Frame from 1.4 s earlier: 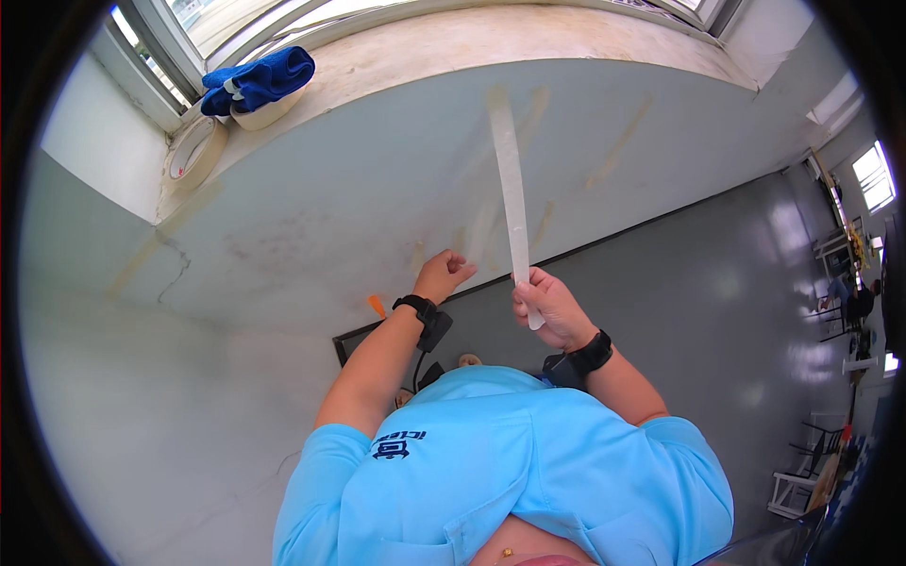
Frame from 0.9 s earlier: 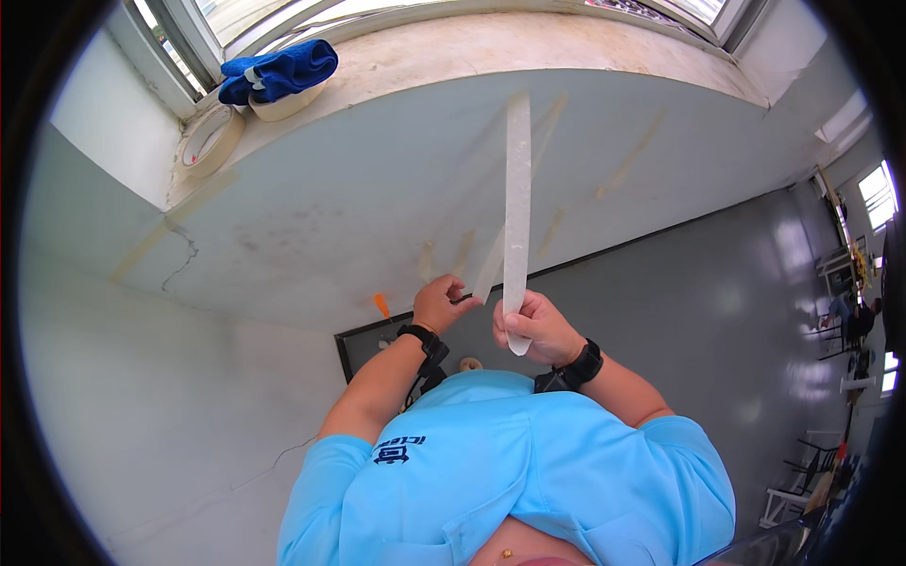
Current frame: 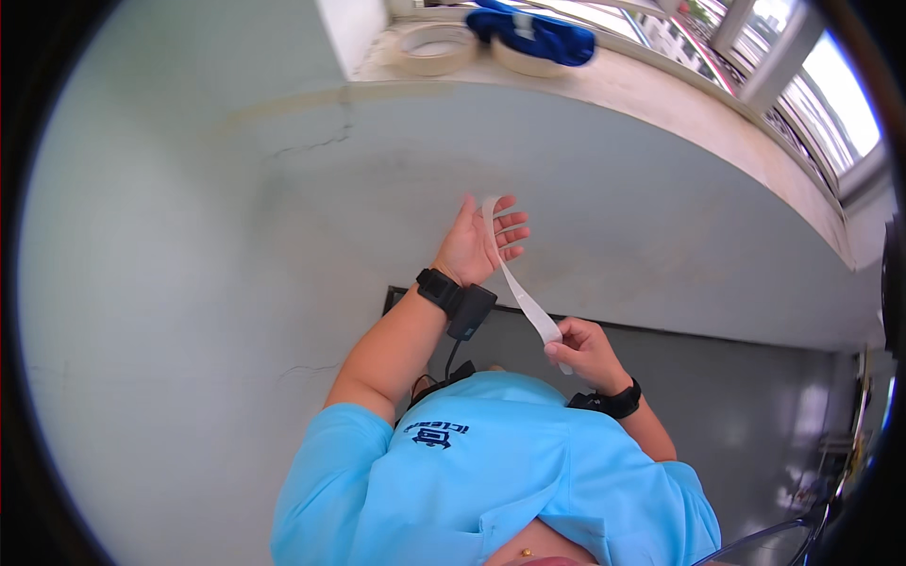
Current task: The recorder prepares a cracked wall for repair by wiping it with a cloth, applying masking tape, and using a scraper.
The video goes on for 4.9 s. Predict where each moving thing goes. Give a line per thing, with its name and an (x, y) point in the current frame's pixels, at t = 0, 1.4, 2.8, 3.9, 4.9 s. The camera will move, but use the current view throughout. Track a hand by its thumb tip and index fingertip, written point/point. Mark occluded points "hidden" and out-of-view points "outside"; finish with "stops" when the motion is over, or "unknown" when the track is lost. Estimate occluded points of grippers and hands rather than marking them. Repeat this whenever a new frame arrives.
strip of masking tape: (508, 279) (367, 203) (372, 194) (374, 199) (375, 202)
left hand: (468, 194)/(512, 201) (293, 193)/(294, 200) (295, 193)/(300, 193) (302, 197)/(305, 198) (300, 198)/(306, 199)
right hand: (549, 348)/(551, 344) (466, 218)/(470, 217) (464, 200)/(472, 198) (465, 202)/(472, 203) (468, 210)/(475, 210)

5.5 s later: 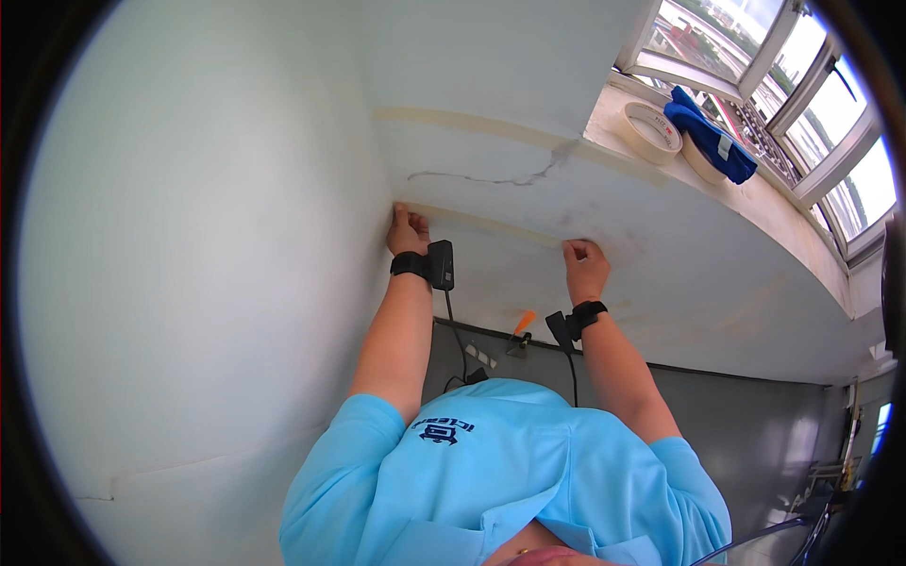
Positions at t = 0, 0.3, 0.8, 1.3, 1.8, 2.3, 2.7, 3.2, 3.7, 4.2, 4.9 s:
left hand: (397, 204)/(404, 207) (396, 204)/(404, 207) (396, 204)/(405, 214) (397, 206)/(409, 223) (419, 227)/(395, 205) (432, 227)/(399, 201) (478, 247)/(452, 210) (553, 286)/(549, 239) (557, 309)/(572, 269) (451, 234)/(411, 207) (442, 223)/(404, 194)
right hand: (567, 244)/(572, 245) (567, 244)/(571, 245) (565, 243)/(570, 247) (568, 245)/(578, 251) (594, 279)/(598, 280) (622, 386)/(625, 388) (622, 397)/(625, 397) (627, 412)/(630, 413) (619, 410)/(622, 412) (614, 413)/(616, 415) (711, 419)/(705, 422)

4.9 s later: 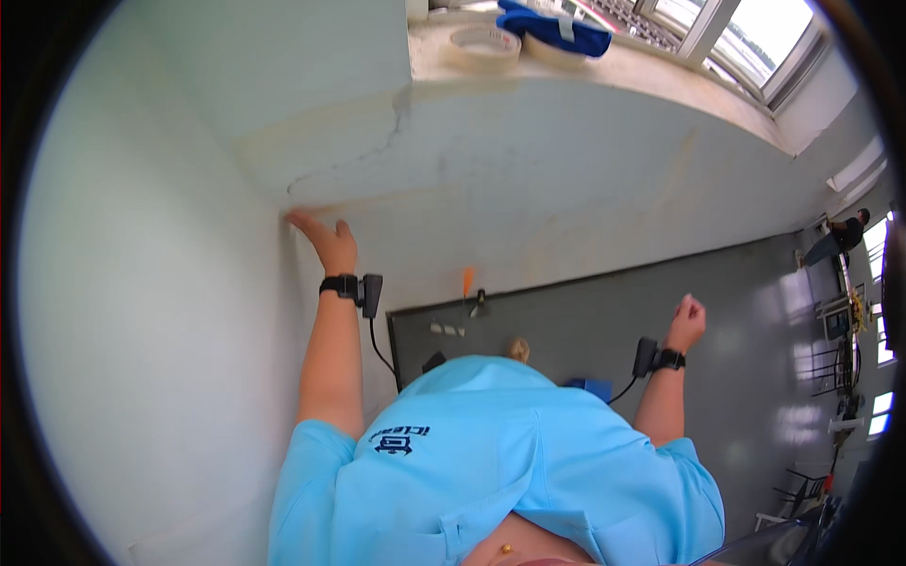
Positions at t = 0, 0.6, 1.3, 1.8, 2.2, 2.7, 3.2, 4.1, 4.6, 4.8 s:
paint roller with orange handle: (464, 303) (464, 303) (464, 303) (464, 303) (460, 303) (465, 347) (474, 387) (435, 405) (425, 397) (446, 393)
scraper with black and yellow handle: (478, 301) (478, 301) (478, 301) (478, 301) (478, 301) (478, 301) (489, 298) (576, 327) (571, 289) (474, 324)
left hand: (342, 220)/(297, 209) (348, 237)/(322, 217) (455, 458)/(444, 456) (468, 420)/(459, 417) (485, 390)/(480, 387) (484, 367)/(491, 365) (503, 412)/(497, 416) (444, 448)/(437, 446) (413, 419)/(406, 416) (429, 399)/(421, 399)
right hand: (688, 294)/(684, 299) (694, 142)/(692, 138) (493, 253)/(490, 251) (465, 281)/(473, 282) (464, 283)/(468, 279) (491, 344)/(484, 342) (485, 284)/(492, 291) (603, 330)/(599, 338) (577, 345)/(560, 332) (486, 360)/(473, 364)

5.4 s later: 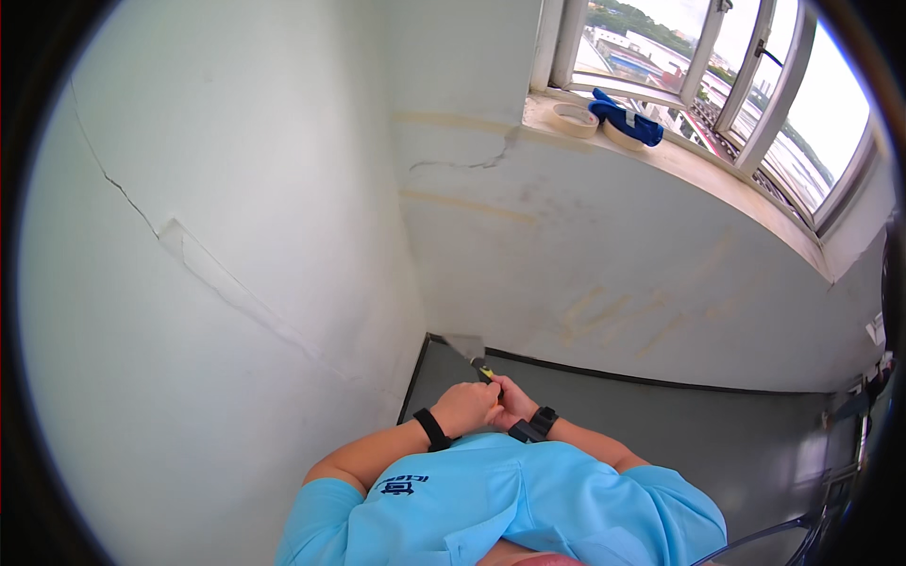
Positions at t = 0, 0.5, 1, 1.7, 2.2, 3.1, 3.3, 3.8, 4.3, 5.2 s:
paint roller with orange handle: (472, 392) (481, 390) (498, 384) (510, 400) (512, 383) (563, 286) (571, 291) (574, 285) (640, 250) (651, 236)
scraper with black and yellow handle: (478, 362) (469, 381) (444, 360) (413, 367) (408, 375) (409, 322) (416, 288) (415, 240) (416, 202) (415, 198)
left hand: (498, 406)/(490, 399) (475, 385)/(484, 395) (461, 375)/(465, 374) (419, 385)/(421, 382) (417, 389)/(416, 384) (414, 340)/(417, 336) (433, 310)/(420, 301) (431, 261)/(414, 252) (424, 225)/(405, 211) (419, 218)/(402, 203)
right hand: (492, 377)/(478, 388) (487, 389)/(480, 402) (506, 406)/(500, 398) (535, 426)/(522, 428) (560, 456)/(560, 448) (586, 391)/(597, 395) (591, 364)/(600, 373) (579, 382)/(590, 396) (577, 348)/(578, 365) (575, 334)/(573, 351)

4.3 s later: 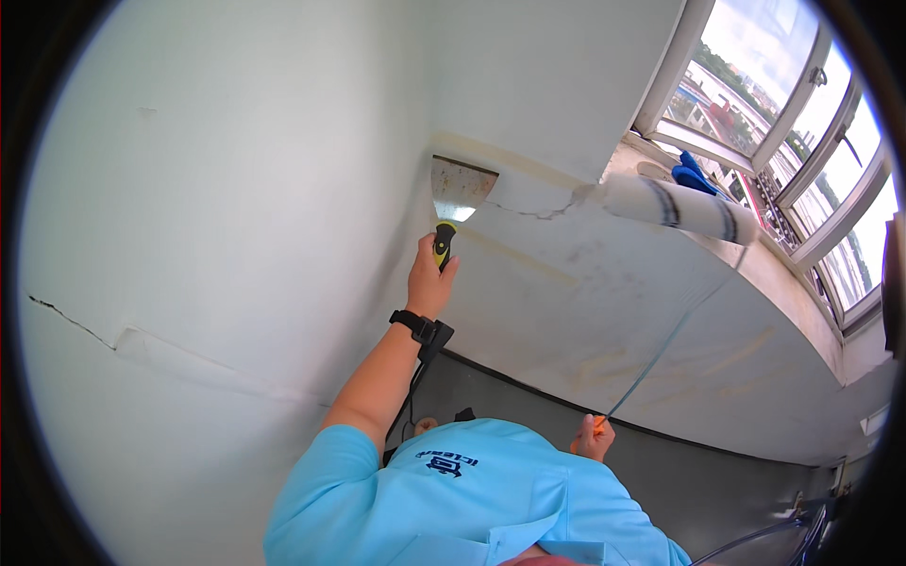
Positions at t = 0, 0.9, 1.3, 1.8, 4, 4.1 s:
paint roller with orange handle: (678, 328) (696, 323) (691, 322) (686, 319) (687, 305) (687, 306)
right hand: (589, 415)/(586, 431) (592, 406)/(586, 420) (590, 403)/(585, 417) (586, 407)/(581, 420) (586, 393)/(581, 405) (586, 392)/(580, 405)

